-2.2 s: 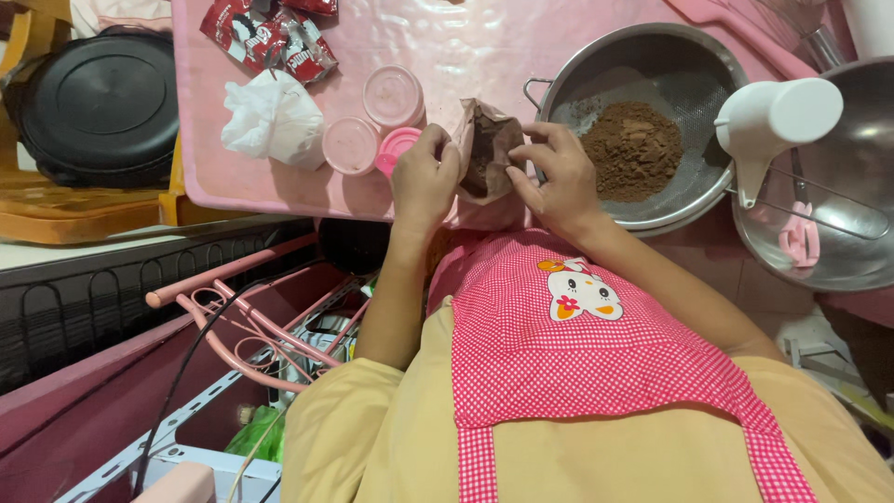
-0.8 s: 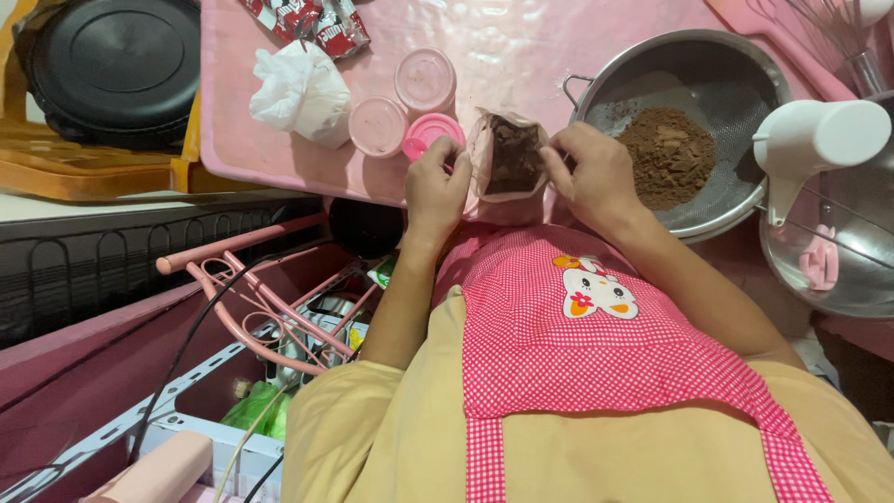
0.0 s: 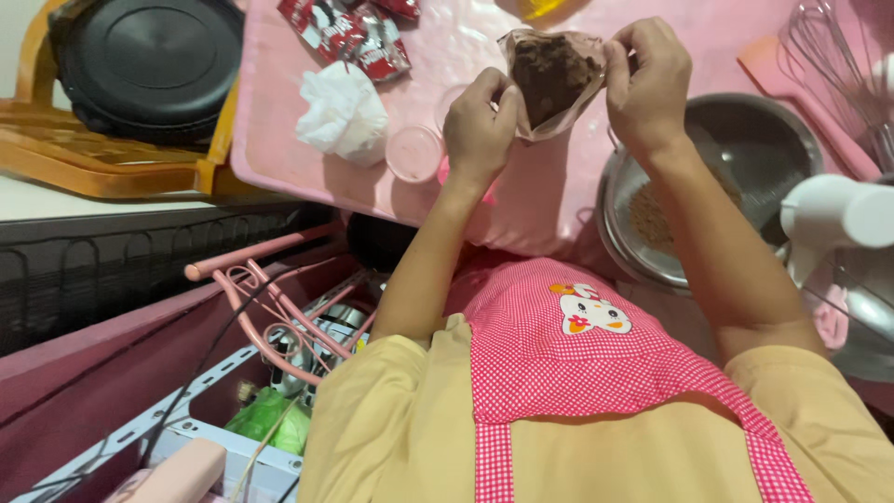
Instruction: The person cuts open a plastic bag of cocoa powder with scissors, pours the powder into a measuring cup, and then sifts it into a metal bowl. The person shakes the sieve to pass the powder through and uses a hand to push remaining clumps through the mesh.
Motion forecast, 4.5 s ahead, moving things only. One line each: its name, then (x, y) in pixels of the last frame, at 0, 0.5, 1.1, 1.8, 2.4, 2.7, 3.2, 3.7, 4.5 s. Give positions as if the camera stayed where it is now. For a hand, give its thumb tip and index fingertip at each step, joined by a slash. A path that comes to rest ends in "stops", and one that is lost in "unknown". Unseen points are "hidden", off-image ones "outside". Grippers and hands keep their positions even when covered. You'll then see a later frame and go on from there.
plastic bag of cocoa powder: (552, 81) (509, 21) (514, 35) (494, 17) (410, 29) (399, 72) (371, 88) (351, 82) (375, 76)
left hand: (508, 91)/(511, 105) (466, 37)/(469, 49) (532, 81)/(491, 76) (508, 50)/(478, 53) (400, 64)/(394, 73) (402, 102)/(400, 115) (379, 111)/(366, 124) (367, 105)/(351, 99) (360, 99)/(348, 96)
right hand: (613, 44)/(618, 56) outside outside/(564, 7) outside (447, 5)/outside (426, 38)/(414, 30) (383, 55)/(373, 46) (363, 75)/(344, 48) (387, 62)/(378, 7)

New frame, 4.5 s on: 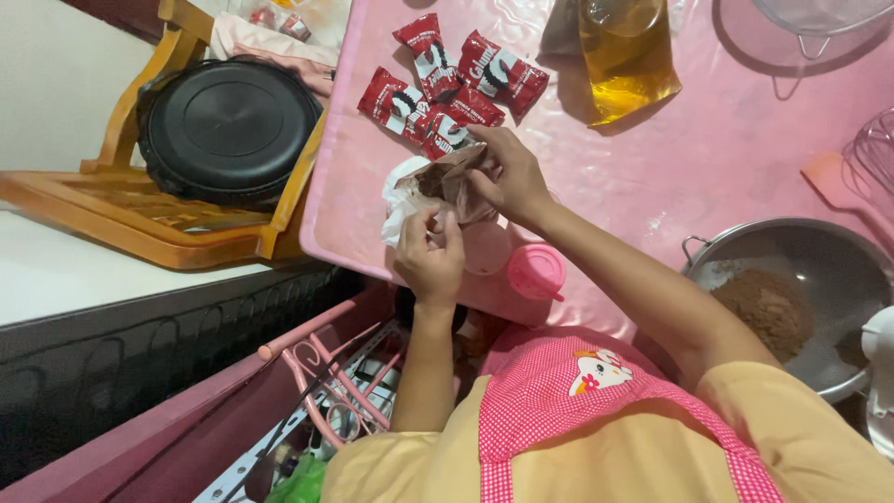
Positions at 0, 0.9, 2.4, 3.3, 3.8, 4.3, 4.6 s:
white measuring cup: (881, 349) (881, 349) outside (781, 275) (562, 225) (535, 201) (535, 201)
left hand: (450, 214)/(439, 210) (595, 240)/(586, 235) (776, 331)/(776, 316) (690, 348)/(691, 335) (603, 314)/(600, 300) (572, 264)/(560, 240) (570, 254)/(557, 228)
right hand: (469, 173)/(468, 128) (581, 201)/(583, 167) (847, 370)/(883, 370) (753, 339)/(764, 337) (579, 272)/(581, 269) (571, 219)/(561, 221) (577, 209)/(575, 183)

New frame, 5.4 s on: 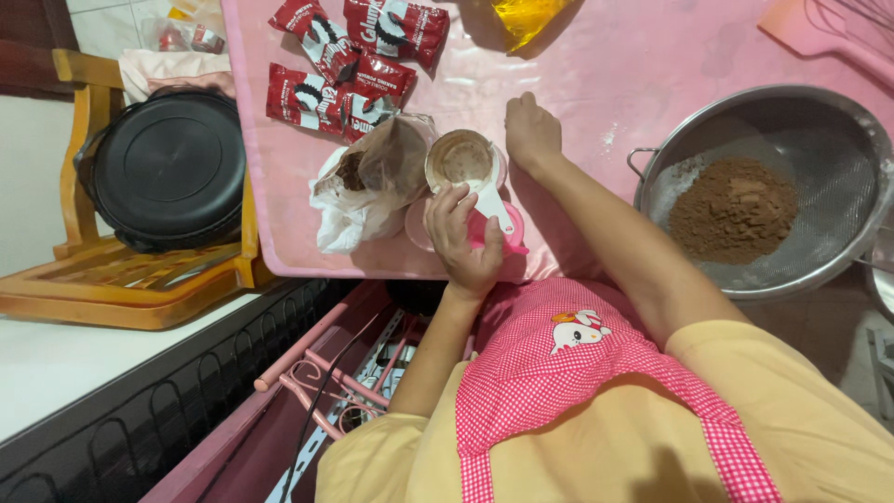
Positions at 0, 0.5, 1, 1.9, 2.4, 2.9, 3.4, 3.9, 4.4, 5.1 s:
metal sieve with long wire handle: (764, 190) (764, 190) (764, 190) (764, 190) (764, 190) (764, 190) (764, 190) (749, 199) (732, 194) (728, 167)
left hand: (496, 219)/(477, 199) (516, 238)/(501, 221) (636, 293)/(628, 273) (845, 392)/(852, 371) (834, 395)/(839, 374) (742, 318)/(748, 288) (675, 253)/(661, 220) (692, 242)/(648, 207) (674, 231)/(629, 198) (653, 244)/(612, 191)
right hand: (508, 118)/(515, 119) (544, 153)/(549, 163) (685, 294)/(690, 295) (890, 410)/(887, 404) (872, 403)/(876, 390) (812, 327)/(820, 315) (855, 278)/outside (826, 272)/(852, 242) (805, 274)/(825, 253) (802, 268)/(821, 262)

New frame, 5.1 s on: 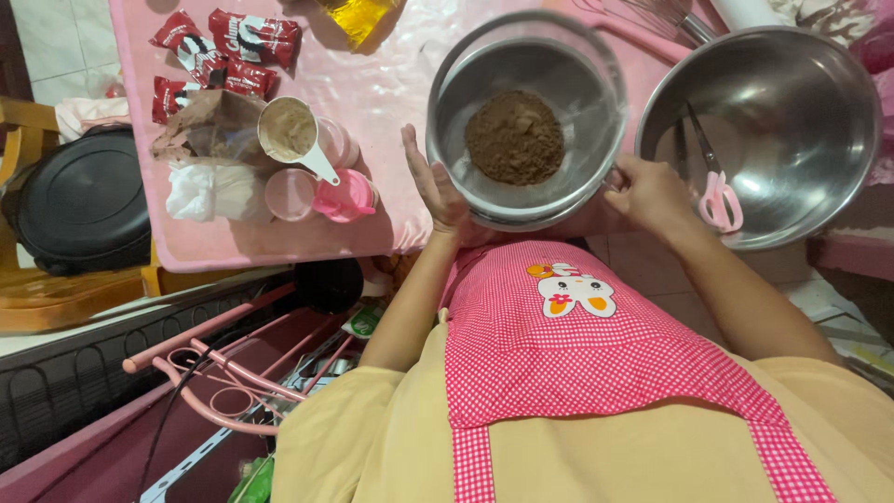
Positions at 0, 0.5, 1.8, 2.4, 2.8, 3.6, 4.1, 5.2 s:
metal sieve with long wire handle: (527, 115) (523, 127) (530, 122) (532, 113) (532, 116) (527, 131) (527, 134) (537, 121)
left hand: (436, 165)/(405, 129) (454, 174)/(417, 131) (460, 186)/(422, 145) (458, 179)/(416, 135) (458, 181)/(418, 138) (459, 186)/(417, 147) (458, 185)/(420, 148) (450, 184)/(407, 144)
right hand: (602, 194)/(617, 188) (605, 198)/(624, 193) (622, 189)/(632, 180) (613, 194)/(629, 186) (616, 192)/(629, 187) (614, 195)/(630, 190) (619, 199)/(626, 189) (625, 190)/(636, 184)

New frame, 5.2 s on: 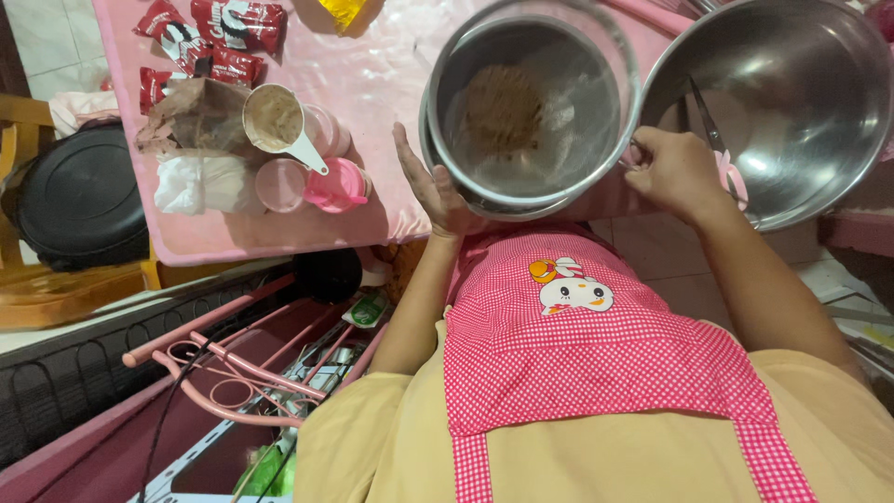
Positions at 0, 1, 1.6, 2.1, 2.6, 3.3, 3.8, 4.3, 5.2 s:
metal sieve with long wire handle: (534, 101) (531, 109) (529, 105) (521, 112) (517, 118) (541, 88) (520, 108) (514, 115) (519, 120)
right hand: (627, 171)/(639, 165) (629, 177)/(640, 167) (627, 173)/(641, 165) (615, 180)/(630, 169) (617, 182)/(630, 170) (631, 171)/(647, 160) (619, 175)/(631, 163) (613, 179)/(628, 168) (616, 188)/(629, 177)

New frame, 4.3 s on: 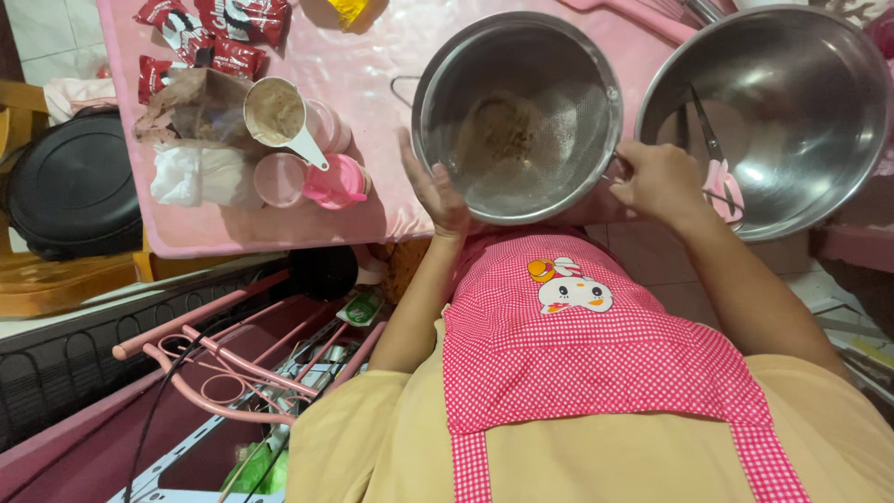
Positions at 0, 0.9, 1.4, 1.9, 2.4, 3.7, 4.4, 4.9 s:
metal sieve with long wire handle: (517, 117) (522, 122) (554, 79) (527, 112) (522, 114) (547, 98) (525, 116) (524, 118)
left hand: (436, 165)/(399, 131) (437, 165)/(400, 132) (435, 168)/(397, 133) (436, 167)/(402, 131) (442, 168)/(410, 133) (509, 145)/(463, 105) (534, 183)/(489, 152) (564, 200)/(516, 162)
right hand: (613, 184)/(629, 173) (616, 193)/(629, 182) (631, 174)/(644, 165) (620, 182)/(628, 171) (616, 187)/(623, 171) (639, 178)/(647, 160) (623, 180)/(625, 160) (619, 180)/(624, 161)

